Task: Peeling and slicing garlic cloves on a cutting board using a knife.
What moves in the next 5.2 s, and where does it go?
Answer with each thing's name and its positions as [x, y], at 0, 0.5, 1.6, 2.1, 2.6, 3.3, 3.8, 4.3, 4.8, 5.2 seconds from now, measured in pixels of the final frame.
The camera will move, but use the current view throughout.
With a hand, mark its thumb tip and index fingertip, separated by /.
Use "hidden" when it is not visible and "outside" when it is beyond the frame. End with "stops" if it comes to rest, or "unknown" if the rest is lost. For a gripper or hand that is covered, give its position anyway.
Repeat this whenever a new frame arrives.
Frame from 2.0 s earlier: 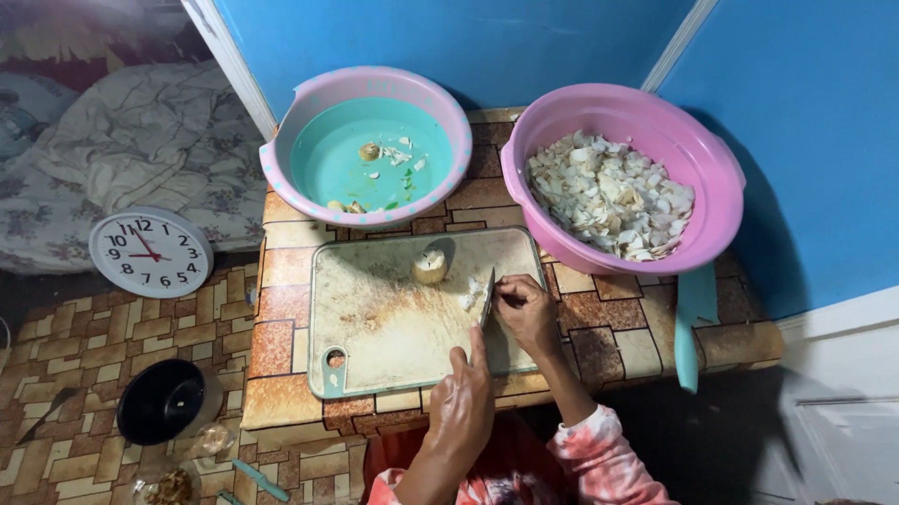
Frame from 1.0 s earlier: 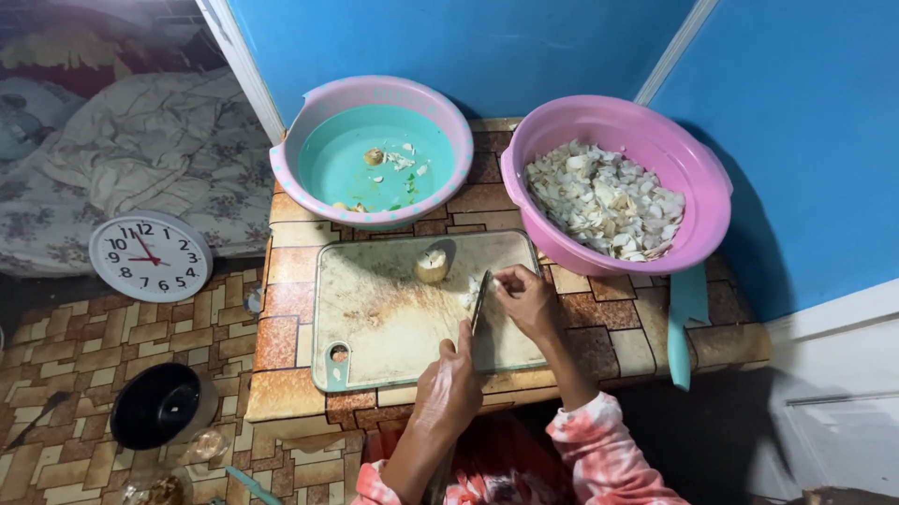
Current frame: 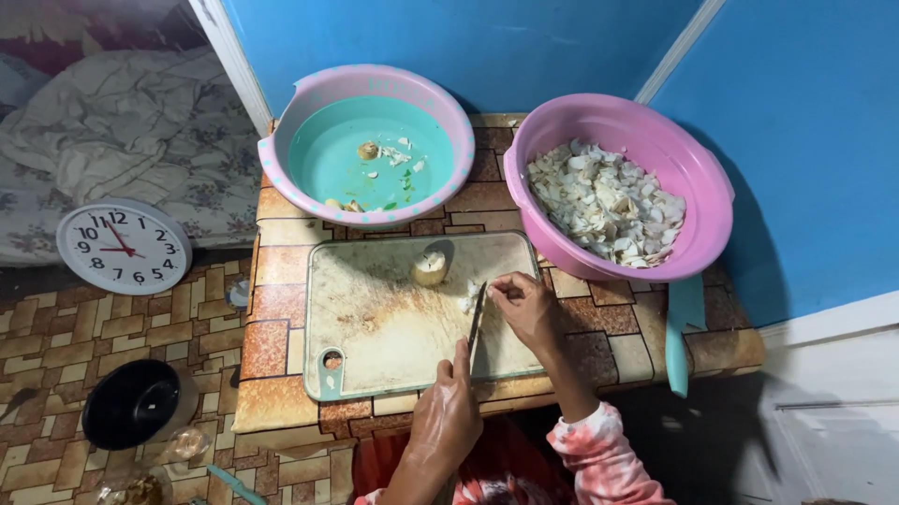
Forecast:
long dark-bladed knife: [473, 337] [472, 339] [480, 317] [480, 338] [482, 320] [481, 342] [482, 333] [487, 316] [476, 331] [481, 330]
left hand: [459, 405]/[457, 337] [460, 407]/[457, 340] [468, 379]/[466, 319] [459, 410]/[470, 342] [466, 383]/[472, 320] [460, 413]/[470, 345] [458, 397]/[471, 336] [469, 381]/[475, 320] [466, 392]/[464, 330] [470, 392]/[467, 330]
right hand: [490, 292]/[492, 288] [493, 294]/[493, 293] [496, 298]/[496, 291] [484, 301]/[496, 290] [493, 299]/[494, 296] [490, 300]/[495, 294] [493, 299]/[496, 289] [501, 310]/[500, 311] [500, 300]/[497, 292] [494, 304]/[497, 299]

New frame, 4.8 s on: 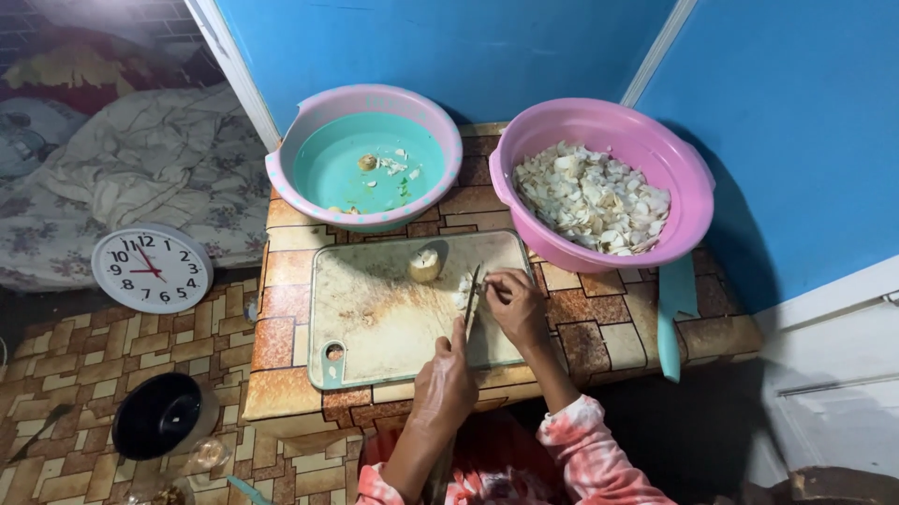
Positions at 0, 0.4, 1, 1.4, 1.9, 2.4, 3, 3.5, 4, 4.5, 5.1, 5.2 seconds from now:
long dark-bladed knife: [466, 317] [471, 316] [471, 311] [471, 321] [476, 313] [463, 329] [454, 343] [441, 349] [456, 330] [465, 330] [441, 288] [454, 300]
small garlic clove: [485, 286] [482, 286] [487, 283] [484, 284] [488, 282] [492, 280] [467, 272] [488, 277] [490, 276] [498, 288] [490, 282] [488, 283]
left hand: [459, 375]/[455, 317] [463, 375]/[458, 316] [470, 364]/[460, 311] [459, 380]/[461, 321] [464, 376]/[466, 319] [460, 374]/[459, 345] [438, 388]/[434, 353] [433, 392]/[438, 388] [454, 367]/[449, 333] [476, 378]/[473, 363] [456, 314]/[454, 307] [463, 334]/[458, 328]
right hand: [488, 288]/[486, 281] [485, 294]/[488, 289] [489, 292]/[489, 288] [481, 288]/[486, 290] [485, 290]/[488, 291] [499, 284]/[492, 277] [478, 298]/[459, 300] [491, 271]/[495, 271] [494, 281]/[489, 275] [491, 295]/[491, 287] stops

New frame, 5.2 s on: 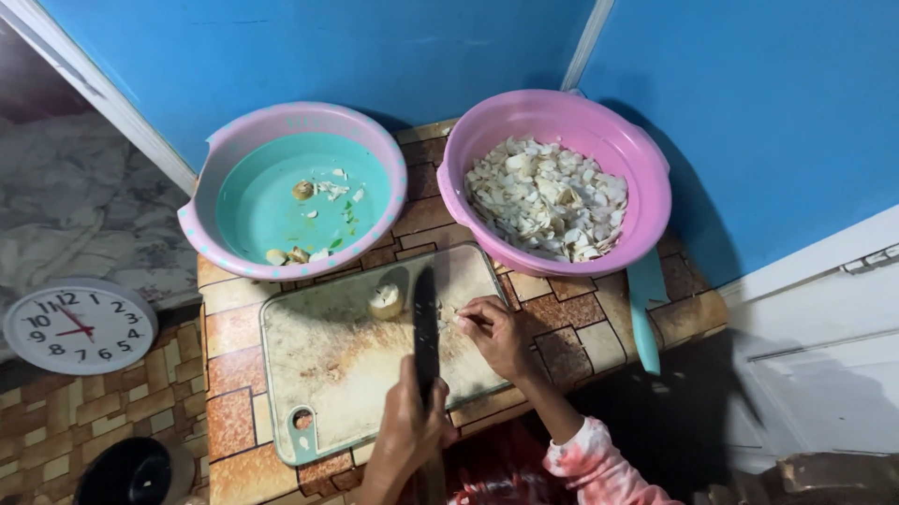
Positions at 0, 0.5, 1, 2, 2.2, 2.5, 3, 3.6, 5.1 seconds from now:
long dark-bladed knife: [426, 351] [414, 384] [402, 404] [436, 372] [436, 371] [438, 371] [448, 364] [434, 372] [432, 398]
left hand: [441, 387]/[434, 381] [428, 430]/[402, 395] [417, 450]/[416, 440] [431, 449]/[419, 375] [432, 449]/[421, 378] [436, 447]/[428, 378] [442, 439]/[441, 375] [428, 456]/[419, 376] [425, 454]/[440, 391]
right hand: [462, 321]/[459, 317] [454, 322]/[449, 312] [452, 329]/[448, 320] [454, 322]/[457, 317] [453, 320]/[456, 318] [456, 319]/[458, 317] [458, 320]/[459, 318] [453, 324]/[457, 319] [466, 350]/[439, 361]

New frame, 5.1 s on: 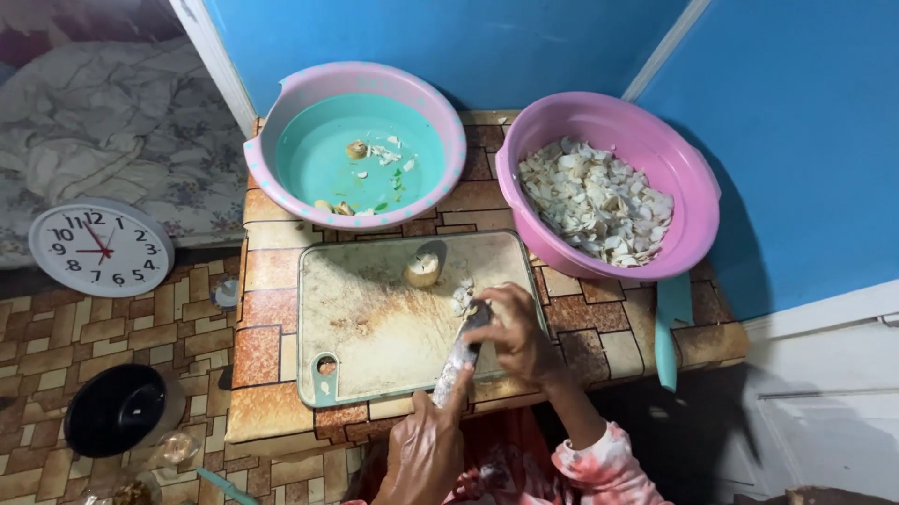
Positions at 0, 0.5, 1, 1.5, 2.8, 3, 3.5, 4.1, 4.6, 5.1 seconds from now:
long dark-bladed knife: [454, 370] [421, 364] [377, 337] [399, 340] [397, 339] [401, 339] [398, 340] [397, 340] [393, 344] [391, 350]
small heap of white slices: [462, 297] [462, 297] [458, 306] [476, 311] [483, 311] [477, 313] [482, 329] [480, 328] [477, 335] [482, 324]
left hand: [437, 423]/[463, 365] [421, 443]/[405, 363] [395, 370]/[394, 367] [406, 371]/[413, 357] [403, 371]/[400, 349] [408, 372]/[411, 355] [405, 372]/[408, 356] [401, 375]/[400, 357] stops
right hand: [493, 331]/[466, 337] [494, 280]/[470, 264] [450, 323]/[452, 291] [469, 316]/[466, 304] [498, 291]/[481, 279] [500, 306]/[456, 290] [481, 338]/[471, 326] [478, 336]/[472, 327] [475, 336]/[476, 335] [479, 327]/[478, 322]

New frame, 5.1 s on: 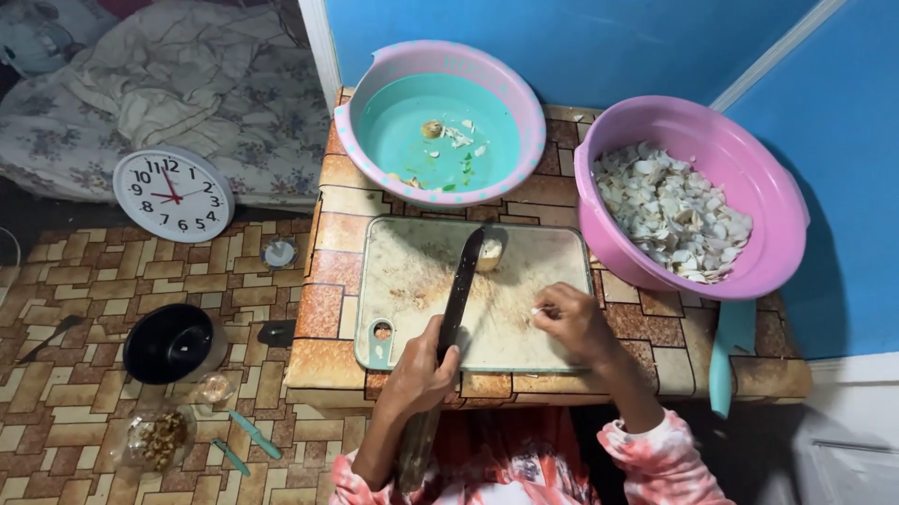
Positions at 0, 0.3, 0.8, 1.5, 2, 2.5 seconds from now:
thick pale root chunk: [489, 254] [489, 254] [489, 254] [489, 254] [486, 253] [535, 274]
small heap of white slices: [539, 311] [712, 238] [692, 235] hidden hidden hidden
right hand: [535, 313]/[536, 309] [701, 203]/[710, 212] [668, 231]/[685, 237] [568, 300]/[565, 293] [470, 272]/[492, 239] [527, 289]/[541, 265]

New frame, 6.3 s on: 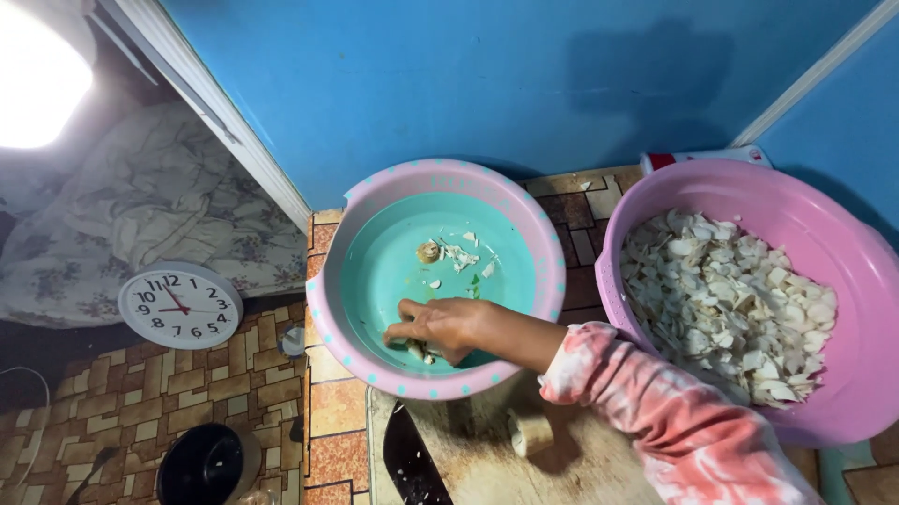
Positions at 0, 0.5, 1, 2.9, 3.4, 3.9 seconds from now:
brownish root scraps: [419, 348] [422, 346] [553, 448] [583, 455] stops
round tan root piece: [427, 251] [427, 251] [427, 251] hidden hidden [554, 405]
small pale root piece: [393, 337] [393, 337] [393, 337] [395, 331] [399, 333] [526, 404]
right hand: [459, 348]/[385, 343] [435, 357]/[425, 351] [551, 466]/[529, 456] [385, 322]/[384, 309] [411, 341]/[391, 326] [524, 419]/[510, 404]

